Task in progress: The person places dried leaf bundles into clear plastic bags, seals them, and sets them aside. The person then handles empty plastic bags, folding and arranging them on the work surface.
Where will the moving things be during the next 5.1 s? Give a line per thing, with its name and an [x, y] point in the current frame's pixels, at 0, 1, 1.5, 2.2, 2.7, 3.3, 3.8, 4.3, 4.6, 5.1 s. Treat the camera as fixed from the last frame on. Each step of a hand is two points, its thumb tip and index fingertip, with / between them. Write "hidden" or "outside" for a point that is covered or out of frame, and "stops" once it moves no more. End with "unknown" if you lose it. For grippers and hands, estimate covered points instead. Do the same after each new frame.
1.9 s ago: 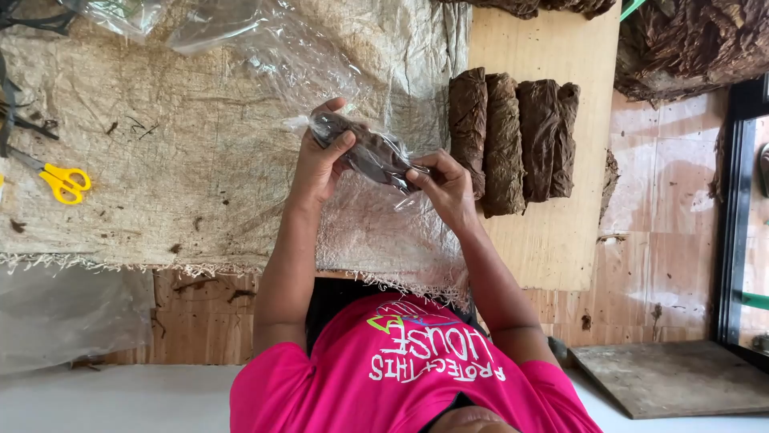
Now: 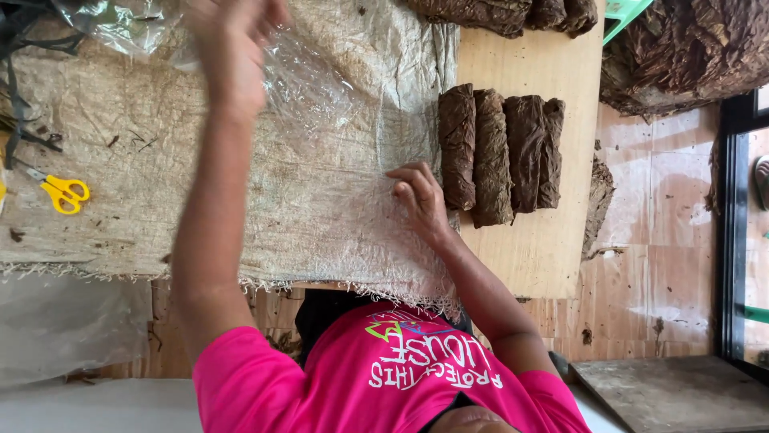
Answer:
dark brown rolled leaf bundle: [457, 146] [463, 143] [427, 149] [409, 161] [428, 163] [407, 173] [406, 170] [410, 171] [408, 181] [406, 176]
clear plastic bag: [288, 78] [288, 78] [288, 78] [288, 78] [288, 78] [265, 68] [261, 70] [276, 75] [318, 115] [310, 143]
left hand: [293, 17]/[289, 13] [470, 143]/[449, 118] [423, 161]/[414, 116] [417, 180]/[403, 119] [311, 121]/[305, 108] [307, 110]/[298, 113] [321, 123]/[318, 116] [320, 127]/[328, 111] [395, 178]/[406, 173] [402, 191]/[391, 187]
right hand: [398, 185]/[389, 176] [496, 190]/[499, 180] [474, 187]/[488, 160] [430, 169]/[427, 144] [450, 156]/[439, 136] [428, 164]/[425, 140] [422, 164]/[426, 132] [421, 172]/[412, 160] [401, 182]/[401, 182] [399, 178]/[407, 179]

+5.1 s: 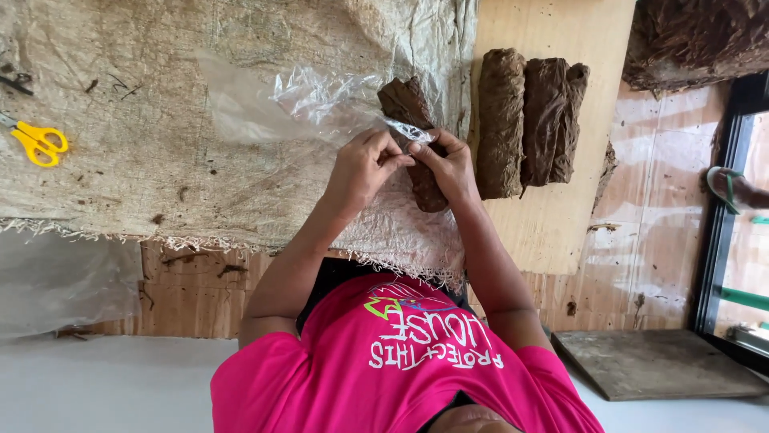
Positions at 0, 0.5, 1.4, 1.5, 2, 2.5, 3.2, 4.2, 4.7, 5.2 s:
dark brown rolled leaf bundle: [415, 144] [427, 141] [407, 180] [408, 175] [404, 176] [391, 166] [389, 161] [494, 150] [425, 160] [423, 161]
clear plastic bag: [312, 102] [320, 97] [352, 70] [352, 67] [360, 108] [374, 127] [388, 124] [509, 162] [436, 169] [439, 169]
clear plastic bag: hidden hidden hidden hidden hidden hidden hidden [266, 45] [240, 36] [240, 36]
left hand: [410, 161]/[399, 155] [355, 130]/[360, 136] [367, 164]/[414, 121] [368, 164]/[417, 124] [387, 184]/[436, 154] [394, 201]/[445, 182] [439, 249]/[475, 229] [363, 127]/[355, 81] [412, 130]/[404, 119] [415, 144]/[414, 137]
right hand: [407, 146]/[416, 148] [419, 143]/[427, 147] [402, 176]/[400, 138] [416, 164]/[412, 132] [418, 175]/[413, 148] [397, 179]/[403, 135] [399, 177]/[394, 134] [435, 31]/outside [432, 159]/[438, 132] [430, 171]/[443, 144]

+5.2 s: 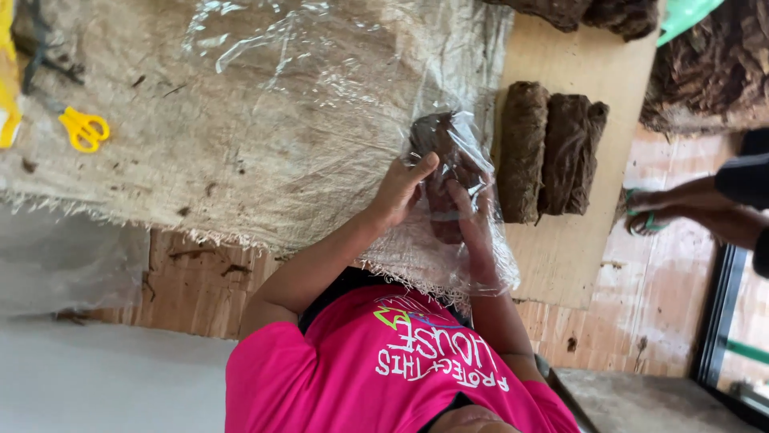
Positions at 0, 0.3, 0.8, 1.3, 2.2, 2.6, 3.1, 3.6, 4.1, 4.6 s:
dark brown rolled leaf bundle: [442, 177] [423, 183] [340, 130] [357, 140] [467, 191] [494, 263] [439, 277] [396, 270] [331, 253] [345, 191]
clear plastic bag: [457, 186] [441, 194] [386, 147] [363, 134] [475, 193] [494, 261] [448, 261] [403, 264] [441, 291] [352, 194]
left hand: [436, 161]/[435, 154] [438, 160]/[430, 155] [340, 109]/[334, 102] [369, 138]/[359, 115] [408, 160]/[376, 118] [486, 298]/[510, 259] [487, 243]/[478, 259] [468, 244]/[443, 257] [433, 302]/[409, 298] [443, 264]/[429, 246]
right hand: [449, 186]/[464, 162] [422, 189]/[447, 154] [461, 228]/[487, 162] [377, 210]/[440, 119] [510, 205]/[499, 197] [501, 245]/[484, 242] [513, 177]/[520, 172] [464, 189]/[462, 177] [468, 304]/[459, 296] [474, 265]/[463, 259]

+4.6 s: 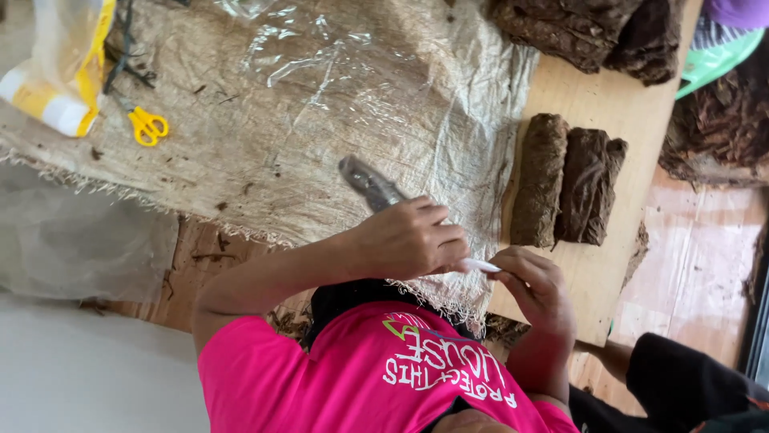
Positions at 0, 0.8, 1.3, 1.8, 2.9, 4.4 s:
dark brown rolled leaf bundle: [379, 192] [535, 289] [520, 194] [421, 245] [437, 244] [441, 244]
clear plastic bag: [384, 196] [534, 284] [513, 198] [424, 243] [439, 240] [440, 239]
left hand: [467, 268]/[454, 251] [499, 223]/[501, 214] [493, 223]/[490, 214] [470, 214]/[468, 209] [464, 192]/[469, 188] [441, 176]/[439, 164]
right hand: [496, 275]/[485, 269] [515, 227]/[519, 232] [481, 235]/[474, 240] [483, 208]/[472, 209] [470, 201]/[472, 197] [431, 249]/[453, 192]

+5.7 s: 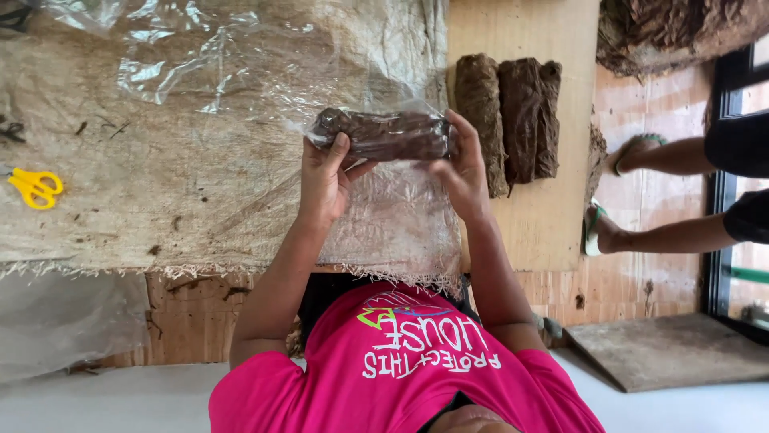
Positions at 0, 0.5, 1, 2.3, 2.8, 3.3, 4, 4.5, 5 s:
dark brown rolled leaf bundle: [384, 135] [372, 192] hidden hidden hidden hidden hidden hidden hidden
light brown rolled leaf bundle: [481, 120] [481, 120] [481, 120] [457, 122] [412, 126] [393, 128] [391, 142] [393, 145] [384, 131]
clear plastic bag: [382, 130] [372, 188] hidden hidden hidden hidden hidden hidden hidden
left hand: [344, 134]/[331, 127] [374, 168]/[354, 156] outside [448, 146]/[442, 128] [403, 143]/[399, 131] [388, 174]/[349, 130] [361, 203]/[370, 173] [364, 178]/[358, 171] [364, 137]/[317, 93]
right hand: [430, 164]/[452, 112] [486, 164]/[479, 130] [385, 199]/[381, 186] [427, 194]/[444, 155] [432, 189]/[448, 166] [411, 170]/[393, 150] [423, 190]/[415, 171] [428, 164]/[434, 163] [387, 164]/[397, 146]

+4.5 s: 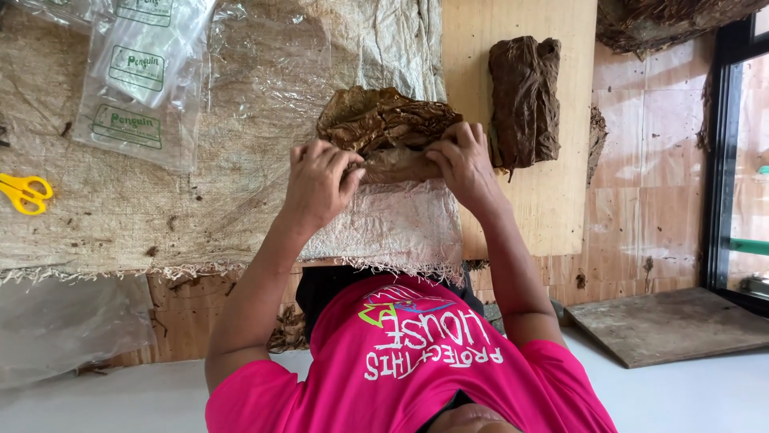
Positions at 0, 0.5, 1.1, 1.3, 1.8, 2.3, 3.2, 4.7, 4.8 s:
light brown rolled leaf bundle: [389, 137] [379, 123] [370, 130] [360, 167] [382, 193] [395, 176] [432, 139] [430, 210] [433, 208]
clear plastic bag: [258, 66] [258, 66] [258, 66] [258, 66] [258, 66] [258, 66] [309, 71] [349, 118] [350, 117]
pack of plastic bags with green labels: [142, 72] [142, 72] [142, 72] [142, 72] [132, 77] [95, 90] [101, 99] stops
left hand: [361, 171]/[355, 165] [359, 129]/[309, 85] [366, 152]/[354, 143] [378, 175]/[371, 169] [162, 88]/[136, 55] [106, 135]/[95, 89] [379, 124]/[377, 119] [376, 152]/[380, 146] [377, 156]/[384, 151]
right hand: [426, 155]/[432, 153] [384, 156]/[393, 137] [390, 147]/[394, 83] [409, 182]/[390, 109] [417, 171]/[414, 159] [427, 156]/[419, 145] [455, 140]/[453, 122] [433, 230]/[420, 223] [435, 228]/[423, 221]

